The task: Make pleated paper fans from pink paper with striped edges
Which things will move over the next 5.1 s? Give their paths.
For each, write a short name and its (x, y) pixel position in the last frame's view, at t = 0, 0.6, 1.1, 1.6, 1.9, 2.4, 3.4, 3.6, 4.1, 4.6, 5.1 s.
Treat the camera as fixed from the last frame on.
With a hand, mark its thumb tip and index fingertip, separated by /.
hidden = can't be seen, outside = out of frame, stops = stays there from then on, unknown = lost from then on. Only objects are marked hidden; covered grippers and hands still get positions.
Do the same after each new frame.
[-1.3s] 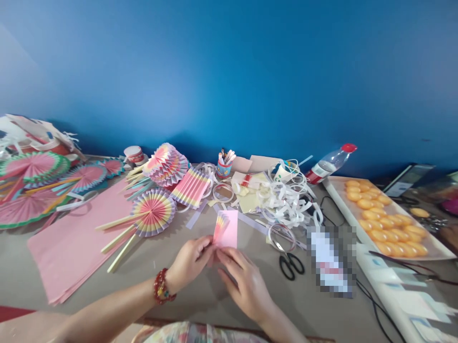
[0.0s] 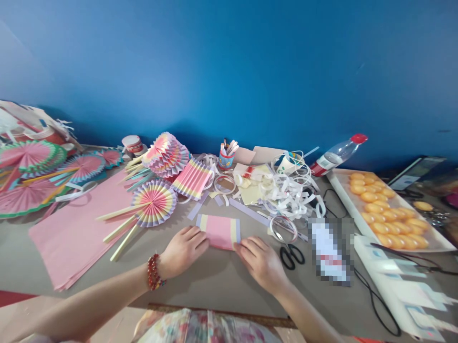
left hand: (206, 243)/(207, 244) (201, 239)/(201, 242) (200, 231)/(199, 236) (198, 231)/(200, 235) (199, 232)/(199, 236) (198, 232)/(199, 237) (196, 231)/(198, 236) (196, 230)/(198, 236) (199, 231)/(198, 235) (197, 231)/(197, 236) (201, 230)/(197, 236)
right hand: (241, 248)/(238, 252) (235, 245)/(234, 248) (235, 238)/(235, 242) (236, 237)/(235, 241) (236, 237)/(235, 241) (236, 238)/(234, 241) (236, 238)/(237, 240) stops

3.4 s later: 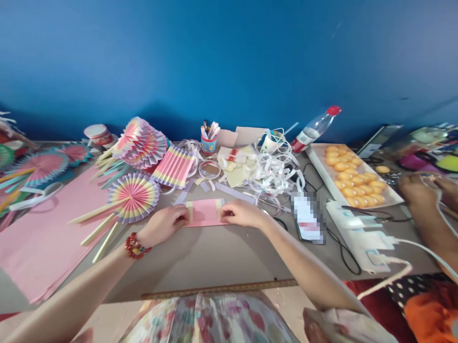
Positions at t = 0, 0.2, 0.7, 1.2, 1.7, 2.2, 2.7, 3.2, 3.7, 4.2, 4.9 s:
pink pleated paper with striped edges: (205, 212) (206, 212) (206, 212) (206, 212) (205, 212) (205, 212) (205, 212) (205, 214) (204, 214) (211, 215) (216, 211)
left hand: (183, 220)/(186, 224) (184, 219)/(186, 224) (186, 219)/(186, 223) (185, 219)/(185, 224) (188, 218)/(185, 224) (186, 219)/(188, 221) (192, 227)/(203, 223) (179, 231)/(193, 224) (172, 234)/(182, 231) (209, 234)/(210, 224) (194, 218)/(196, 220)
right hand: (225, 220)/(225, 221) (226, 219)/(224, 221) (227, 217)/(225, 220) (227, 219)/(225, 220) (225, 219)/(225, 220) (223, 221)/(224, 221) (222, 224)/(209, 222) (240, 227)/(223, 223) (229, 224)/(224, 226) (220, 249)/(213, 243) (229, 226)/(225, 209)

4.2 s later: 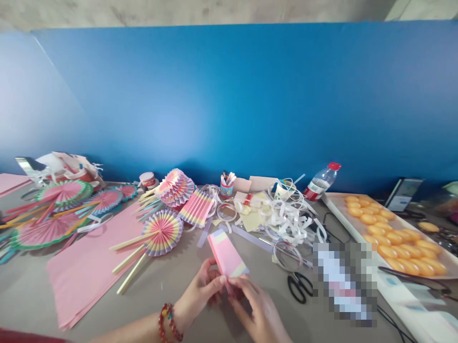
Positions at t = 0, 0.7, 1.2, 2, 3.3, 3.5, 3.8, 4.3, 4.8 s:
pink pleated paper with striped edges: (227, 255) (232, 250) (228, 259) (225, 264) (222, 260) stops
left hand: (225, 274)/(226, 266) (212, 255)/(213, 258) (212, 261)/(212, 262) (208, 276)/(209, 277) (209, 262)/(207, 266) stops
right hand: (235, 298)/(229, 288) (244, 266)/(240, 245) (241, 265)/(238, 268) (244, 279)/(242, 285) (237, 265)/(238, 268) (237, 265)/(237, 265) (237, 266)/(238, 265) (237, 265)/(237, 265) (240, 265)/(241, 268)

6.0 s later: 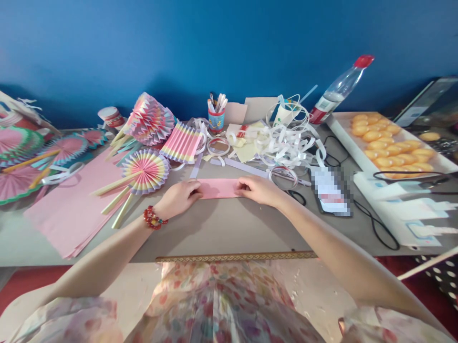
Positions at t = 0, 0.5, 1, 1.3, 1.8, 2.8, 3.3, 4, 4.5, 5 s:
pink pleated paper with striped edges: (218, 189) (218, 188) (219, 188) (219, 189) (219, 189) (215, 177) (228, 177) (224, 188) (222, 187) (219, 196)
left hand: (201, 192)/(198, 196) (201, 192)/(198, 196) (201, 192)/(199, 196) (199, 192)/(207, 188) (199, 199)/(214, 196) (200, 206)/(209, 205) (209, 192)/(210, 193) (205, 190)/(207, 187) (202, 192)/(209, 189) (201, 205)/(204, 206)
right hand: (237, 192)/(239, 192) (237, 192)/(240, 193) (237, 192)/(239, 192) (238, 192)/(236, 193) (240, 199)/(229, 199) (239, 191)/(233, 193) (235, 206)/(224, 199) (242, 186)/(237, 186) (241, 194)/(240, 199) (240, 204)/(237, 208)

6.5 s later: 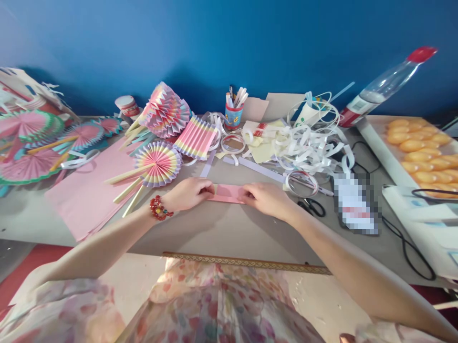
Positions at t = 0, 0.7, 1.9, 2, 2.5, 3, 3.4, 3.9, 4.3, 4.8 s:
left hand: (213, 193)/(211, 196) (211, 190)/(211, 196) (209, 191)/(210, 195) (209, 191)/(211, 195) (210, 190)/(211, 195) (211, 191)/(210, 195) (212, 191)/(209, 195) (212, 191)/(210, 195) (214, 196)/(223, 198) (208, 195)/(221, 196)
right hand: (242, 197)/(245, 199) (243, 195)/(245, 199) (245, 197)/(249, 200) (247, 197)/(251, 200) (247, 196)/(252, 198) (248, 197)/(253, 199) (248, 198)/(254, 199) (247, 197)/(253, 202) stops

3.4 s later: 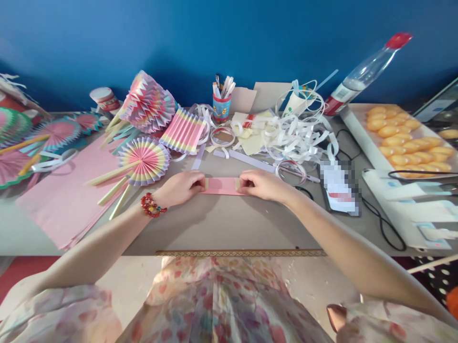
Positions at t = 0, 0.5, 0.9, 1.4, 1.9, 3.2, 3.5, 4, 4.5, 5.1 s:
pink pleated paper with striped edges: (222, 186) (221, 186) (223, 187) (222, 184) (220, 186) (223, 168) (223, 169) (227, 174) stops
left hand: (203, 186)/(201, 190) (203, 186)/(202, 190) (206, 190)/(215, 192) (199, 190)/(213, 190) (189, 194)/(202, 191) (197, 193)/(195, 152) (200, 180)/(193, 163) (200, 178)/(193, 157) (203, 184)/(196, 154) (201, 183)/(201, 167)
right hand: (240, 190)/(246, 191) (239, 190)/(245, 194) (240, 189)/(246, 197) (241, 188)/(245, 195) (243, 189)/(245, 193) (255, 180)/(251, 181) (255, 177)/(254, 166) (248, 186)/(244, 176) (250, 179)/(250, 179) (249, 183)/(247, 186)

